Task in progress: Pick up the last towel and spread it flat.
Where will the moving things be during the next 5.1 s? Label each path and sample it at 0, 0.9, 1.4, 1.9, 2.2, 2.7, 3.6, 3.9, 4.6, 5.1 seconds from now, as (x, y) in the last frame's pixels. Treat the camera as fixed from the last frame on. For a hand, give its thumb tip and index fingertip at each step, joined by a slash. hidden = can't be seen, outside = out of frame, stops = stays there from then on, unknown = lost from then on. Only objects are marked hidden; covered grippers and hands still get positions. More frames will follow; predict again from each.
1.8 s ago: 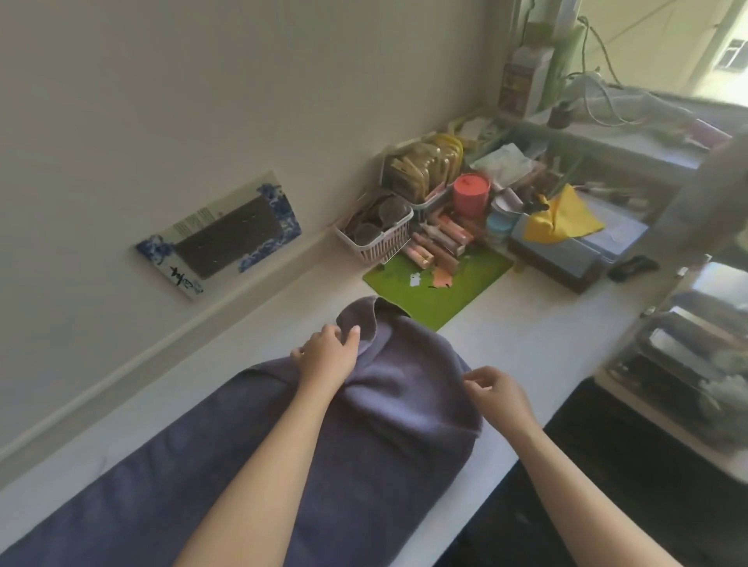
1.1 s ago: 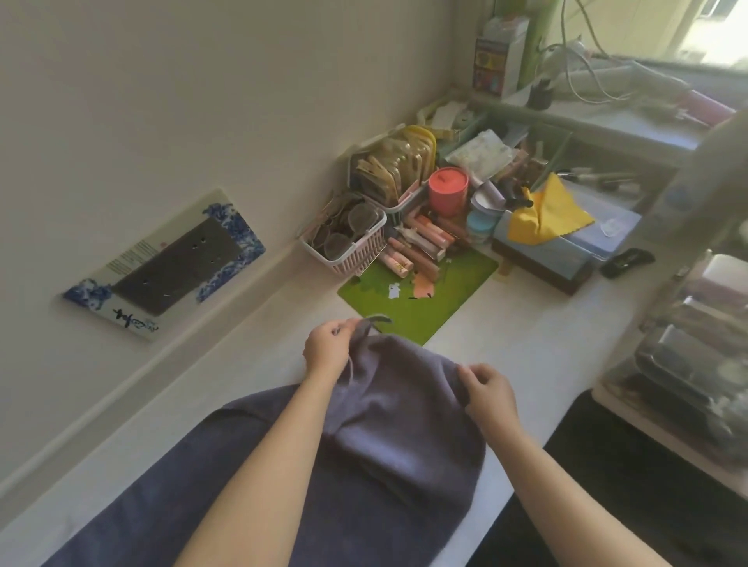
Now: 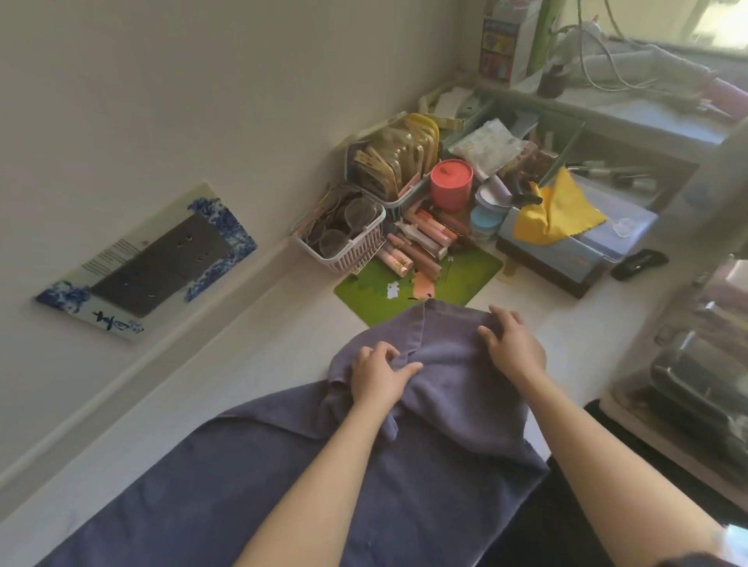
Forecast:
gray-purple towel: (392, 479) (410, 421) outside outside outside outside outside outside outside outside
left hand: (419, 363)/(395, 358) (345, 173)/(343, 183) outside/(42, 408) outside outside outside outside outside outside outside
right hand: (483, 323)/(490, 307) (564, 203)/(565, 203) outside outside outside outside/(19, 555) (39, 566)/(62, 557) (51, 555)/(69, 535) outside outside

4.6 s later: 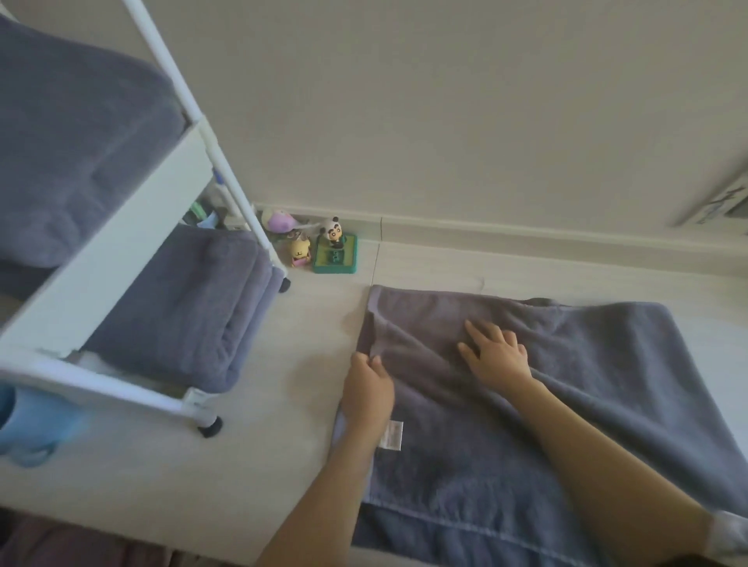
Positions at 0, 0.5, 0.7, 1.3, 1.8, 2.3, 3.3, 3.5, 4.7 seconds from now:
gray-purple towel: (508, 427) (510, 437) (525, 422) (521, 431) (521, 436) (506, 438) (514, 431) (521, 435) (514, 435)
left hand: (375, 355)/(372, 365) (340, 391)/(337, 402) (361, 429)/(351, 448) (328, 445)/(324, 468) (330, 456)/(317, 448) (410, 458)/(393, 415) (489, 462)/(469, 418) (491, 466)/(470, 417) (523, 528)/(527, 478)
right hand: (460, 341)/(468, 318) (451, 355)/(470, 321) (428, 399)/(432, 380) (415, 429)/(429, 378) (419, 438)/(434, 394) (508, 492)/(536, 449) outside outside outside

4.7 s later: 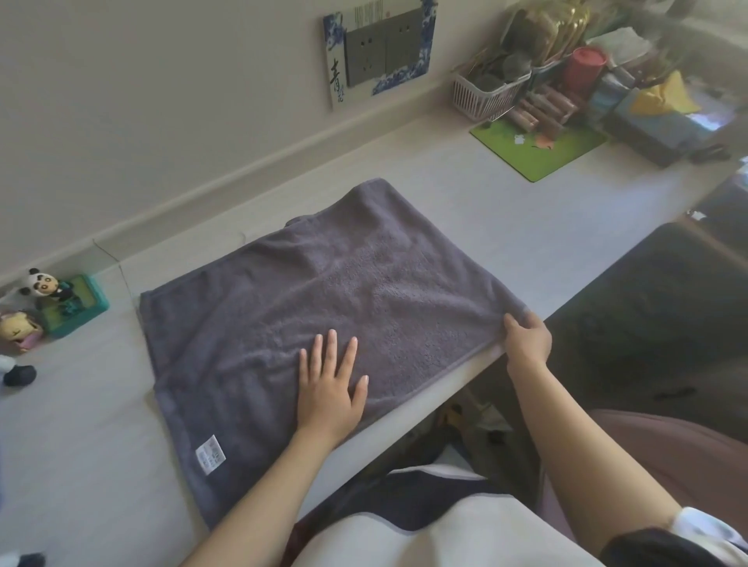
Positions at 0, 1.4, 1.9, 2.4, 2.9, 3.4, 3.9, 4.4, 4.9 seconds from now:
gray-purple towel: (321, 321) (330, 319) (311, 297) (311, 284) (305, 287) (321, 290) (332, 293) (334, 300) (359, 270)
left hand: (362, 375)/(351, 342) (386, 274)/(371, 260) (342, 243)/(314, 235) (329, 235)/(299, 227) (329, 232)/(299, 224) (355, 226)/(330, 215) (285, 272)/(253, 270) (279, 327)/(254, 313) (338, 344)/(321, 326)
right hand: (510, 314)/(516, 309) (422, 239)/(419, 216) (393, 190)/(396, 173) (380, 182)/(398, 170) (398, 170)/(383, 162) (391, 203)/(390, 190) (384, 209)/(377, 196) (367, 278)/(365, 270) (365, 324)/(368, 305)

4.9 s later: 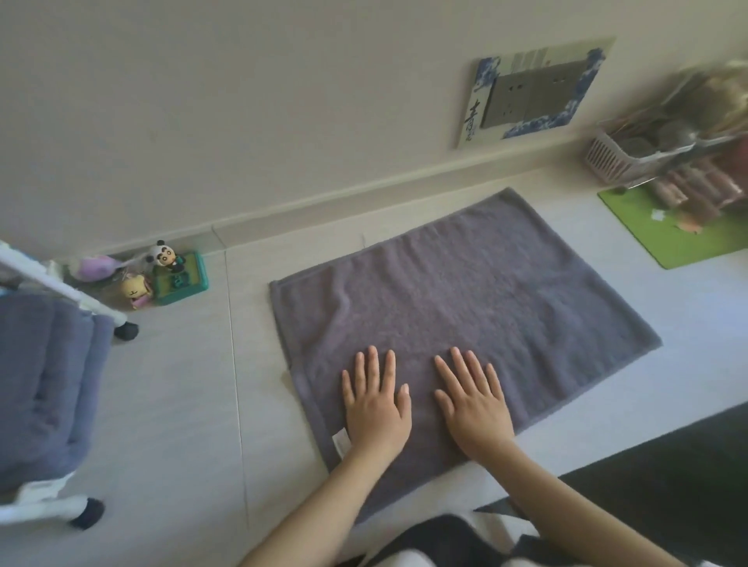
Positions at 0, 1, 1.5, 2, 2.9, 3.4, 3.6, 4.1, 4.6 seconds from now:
gray-purple towel: (444, 321) (465, 329) (471, 331) (493, 334) (516, 336) (511, 330) (508, 331) (512, 325) (520, 325)
left hand: (403, 393)/(388, 366) (335, 323)/(324, 295) (356, 397)/(366, 386) (379, 414)/(380, 404) (462, 307)/(446, 298) (457, 282)/(445, 281) (454, 285)/(446, 281) (476, 360)/(471, 324) (457, 403)/(452, 383)
right hand: (438, 383)/(442, 360) (430, 395)/(439, 368) (377, 460)/(383, 434) (432, 435)/(433, 437) (545, 338)/(560, 344) (566, 321)/(571, 328) (561, 325)/(570, 332) (534, 370)/(542, 352) (518, 411)/(518, 403)

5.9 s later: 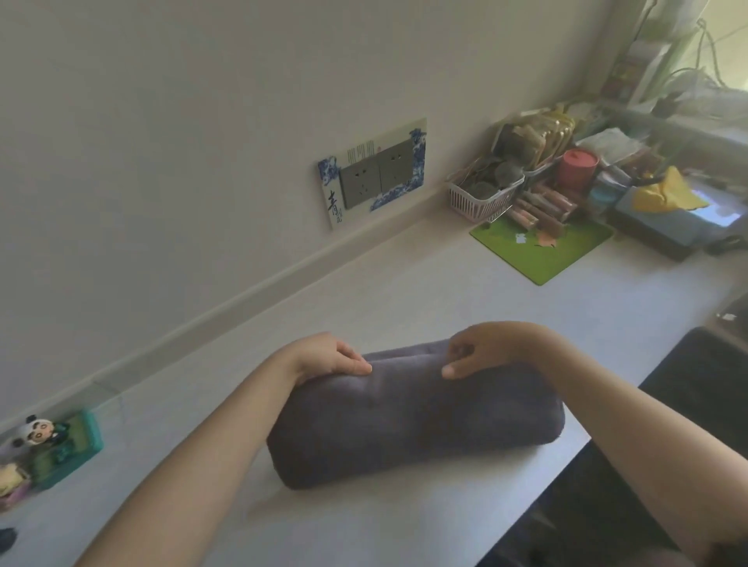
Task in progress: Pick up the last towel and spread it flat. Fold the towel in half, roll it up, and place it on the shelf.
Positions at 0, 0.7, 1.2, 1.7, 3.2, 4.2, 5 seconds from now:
gray-purple towel: (415, 412) (413, 392) (408, 396) (423, 389) (477, 371) (481, 379) (254, 423)
left hand: (372, 372)/(366, 373) (400, 387)/(386, 357) (347, 383)/(335, 368) (330, 394)/(311, 410) (513, 357)/(508, 345) (441, 375)/(413, 362) (214, 464)/(219, 458)
right hand: (439, 370)/(453, 365) (413, 375)/(412, 352) (434, 355)/(442, 328) (397, 378)/(400, 356) (526, 334)/(514, 351) (506, 375)/(524, 345) (318, 415)/(293, 376)

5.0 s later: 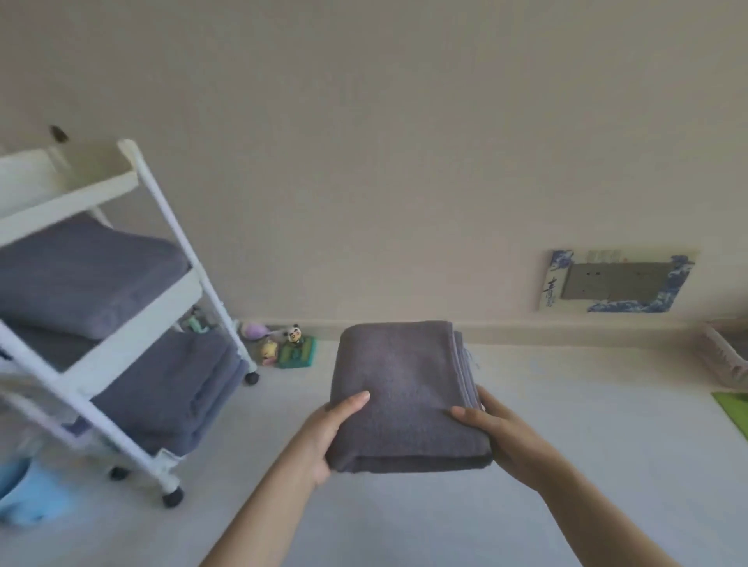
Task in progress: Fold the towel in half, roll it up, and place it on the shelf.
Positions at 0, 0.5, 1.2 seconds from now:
gray-purple towel: (409, 395) (211, 260) outside
left hand: (378, 399)/(375, 404) (154, 268)/(175, 264) outside
right hand: (455, 416)/(447, 386) (273, 244)/(264, 225) (91, 100)/(77, 91)

